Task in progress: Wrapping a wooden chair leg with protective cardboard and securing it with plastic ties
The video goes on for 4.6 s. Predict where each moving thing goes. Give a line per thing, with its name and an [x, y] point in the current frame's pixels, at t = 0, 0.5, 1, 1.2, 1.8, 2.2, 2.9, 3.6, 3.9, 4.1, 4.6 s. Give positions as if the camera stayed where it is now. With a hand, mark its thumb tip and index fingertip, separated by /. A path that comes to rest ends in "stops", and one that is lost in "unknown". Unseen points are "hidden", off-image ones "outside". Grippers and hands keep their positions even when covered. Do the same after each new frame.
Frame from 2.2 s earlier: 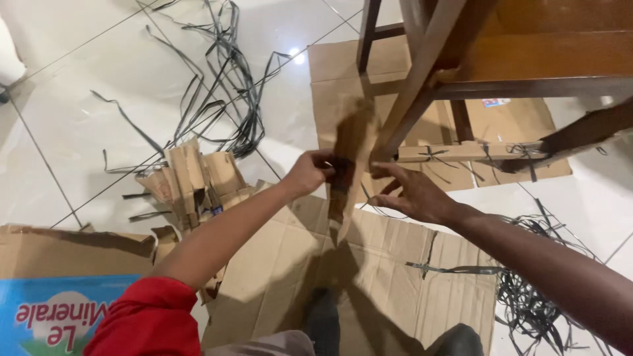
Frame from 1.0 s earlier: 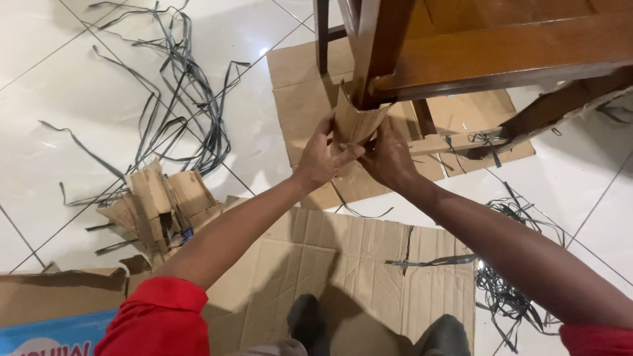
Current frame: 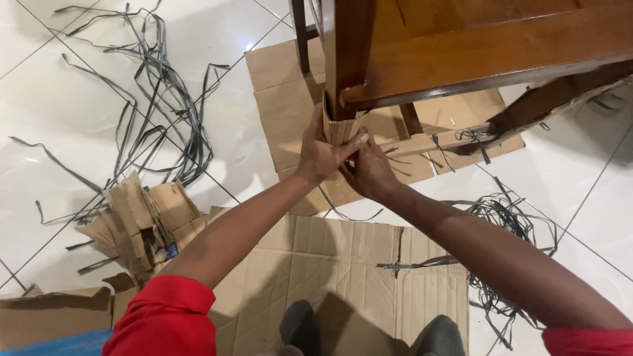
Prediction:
folded brown cardboard piece: [339, 133] [338, 133] [339, 131] [360, 143] [364, 138] [369, 139] [365, 137] [366, 138] [361, 145] stops
black plastic tie: [348, 218] [348, 218] [348, 218] [348, 218] [352, 208] [366, 199] [412, 146] hidden hidden hidden [332, 102]
left hand: [370, 133]/[346, 107] [369, 144]/[351, 105] [360, 132]/[345, 107] [387, 142]/[365, 116] [391, 140]/[372, 115] [396, 145]/[378, 119] [396, 140]/[372, 113] [377, 155]/[378, 112] [357, 121]/[367, 98] [360, 85]/[369, 77] [320, 101]/[324, 100]
right hand: [337, 159]/[354, 130] [323, 159]/[326, 147] [338, 162]/[339, 151] [355, 168]/[358, 158] [349, 222]/[343, 212] [374, 204]/[370, 203] [411, 129]/[404, 116] [345, 142]/[361, 134] [355, 145]/[368, 142] stops

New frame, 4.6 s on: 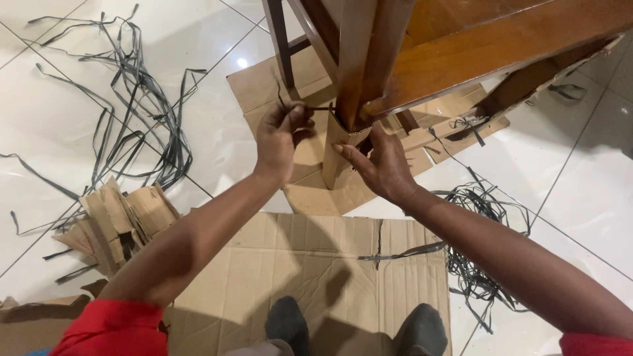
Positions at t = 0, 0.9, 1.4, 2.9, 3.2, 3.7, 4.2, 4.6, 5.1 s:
black plastic tie: [313, 108] [350, 146] [347, 154] [343, 156] [341, 157] [336, 156] stops
left hand: [301, 107]/[304, 106] [342, 148]/[337, 147] [355, 160]/[352, 160] [337, 170]/[341, 166] [345, 180]/[345, 176] [331, 154]/[348, 147] [341, 163]/[340, 162] [339, 157]/[340, 155] [339, 166]/[336, 162]
right hand: [335, 148]/[350, 143] [363, 154]/[367, 147] [351, 180]/[352, 185] [361, 166]/[361, 167] [358, 164]/[352, 161] [358, 160]/[354, 159] [362, 160]/[362, 154] [358, 160]/[352, 162] [358, 165]/[353, 166]

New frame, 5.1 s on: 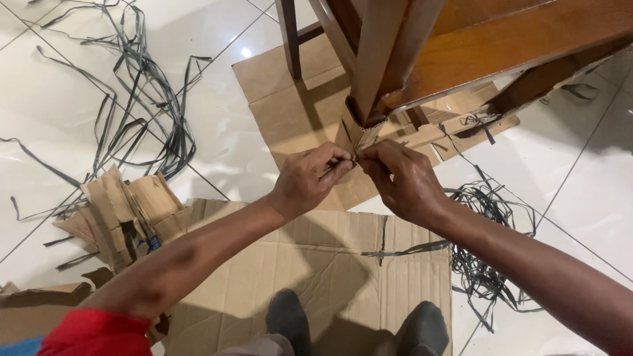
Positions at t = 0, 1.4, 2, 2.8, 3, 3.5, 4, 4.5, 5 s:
black plastic tie: [354, 155] [355, 141] [349, 146] [344, 150] [353, 147] stops
left hand: [349, 162]/[347, 157] [336, 135]/[330, 137] [335, 159]/[338, 164] [346, 148]/[351, 144] [349, 147]/[352, 144] [349, 145]/[350, 144] [346, 146]/[346, 145] [343, 151]/[342, 149] [342, 141]/[341, 143]
right hand: [368, 162]/[363, 162] [392, 158]/[380, 154] [363, 154]/[355, 152] [362, 151]/[357, 148] [366, 151]/[359, 149] [366, 147]/[361, 148] [359, 153]/[360, 149] [354, 154]/[355, 150] [361, 156]/[364, 152]

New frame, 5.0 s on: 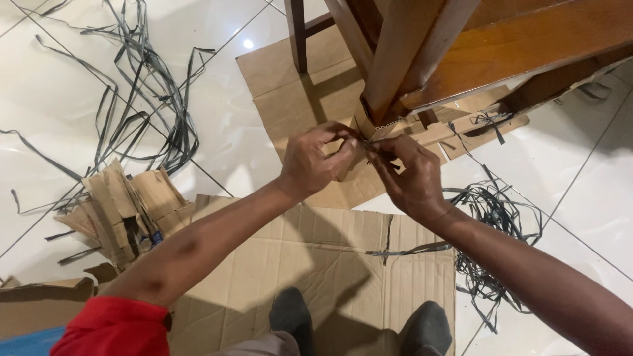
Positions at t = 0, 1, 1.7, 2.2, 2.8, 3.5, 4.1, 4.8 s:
black plastic tie: [363, 142] [375, 152] [372, 143] stops
black plastic tie: hidden hidden hidden hidden [489, 217] [488, 194] [429, 192] [408, 178]
left hand: [355, 137]/[353, 139] [352, 130]/[350, 136] [344, 194]/[339, 197] [365, 226]/[362, 225] [398, 233]/[395, 235] [398, 228]/[398, 227] [419, 204]/[422, 194] [348, 178]/[351, 172]
right hand: [373, 153]/[376, 149] [400, 181]/[388, 177] [471, 207]/[467, 205] [492, 241]/[482, 234] [497, 226]/[484, 216] [487, 199]/[486, 196] [435, 205]/[435, 199] [414, 173]/[413, 179]

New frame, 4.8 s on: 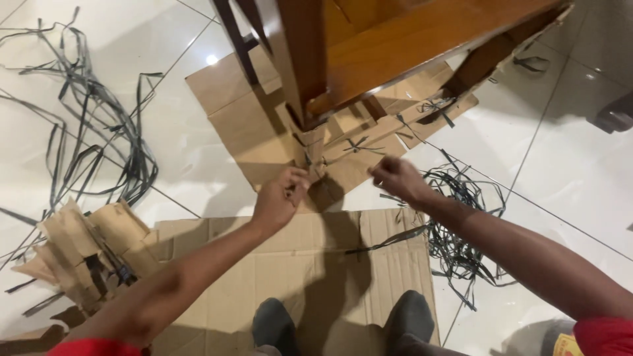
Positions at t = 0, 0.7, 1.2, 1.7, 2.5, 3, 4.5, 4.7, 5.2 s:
black plastic tie: [364, 176] [322, 171] [291, 141] [291, 163] [311, 183] [306, 174] stops
left hand: [304, 185]/[306, 178] [318, 171]/[310, 148] [297, 159]/[300, 141] [283, 167]/[284, 166] [316, 182]/[313, 185] [312, 188]/[308, 186] [304, 173]/[302, 174] stops
right hand: [371, 170]/[372, 176] [323, 171]/[325, 170] [315, 172]/[320, 175] [333, 177]/[329, 169] [316, 201]/[317, 201] [312, 177]/[314, 177] [311, 175]/[315, 179] [313, 172]/[319, 173] [313, 176]/[310, 177]

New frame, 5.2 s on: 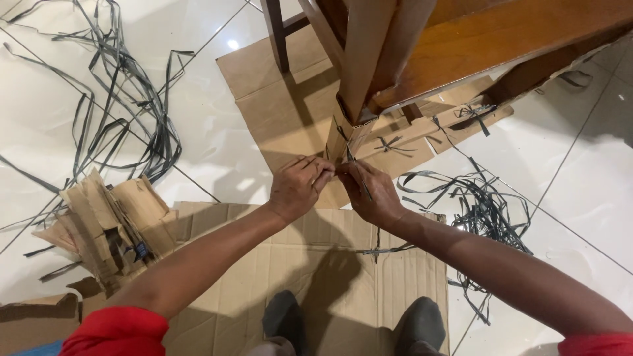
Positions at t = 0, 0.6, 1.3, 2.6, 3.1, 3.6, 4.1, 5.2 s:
left hand: [331, 172]/[331, 170] [328, 182]/[328, 184] [327, 163]/[318, 170] [322, 184]/[321, 181] [316, 175]/[314, 170] [321, 184]/[322, 182] [324, 171]/[320, 172] [331, 169]/[329, 165]
right hand: [343, 174]/[339, 175] [343, 179]/[338, 179] [359, 174]/[357, 177] [360, 169]/[359, 175] [369, 180]/[358, 176] [342, 172]/[336, 173] stops

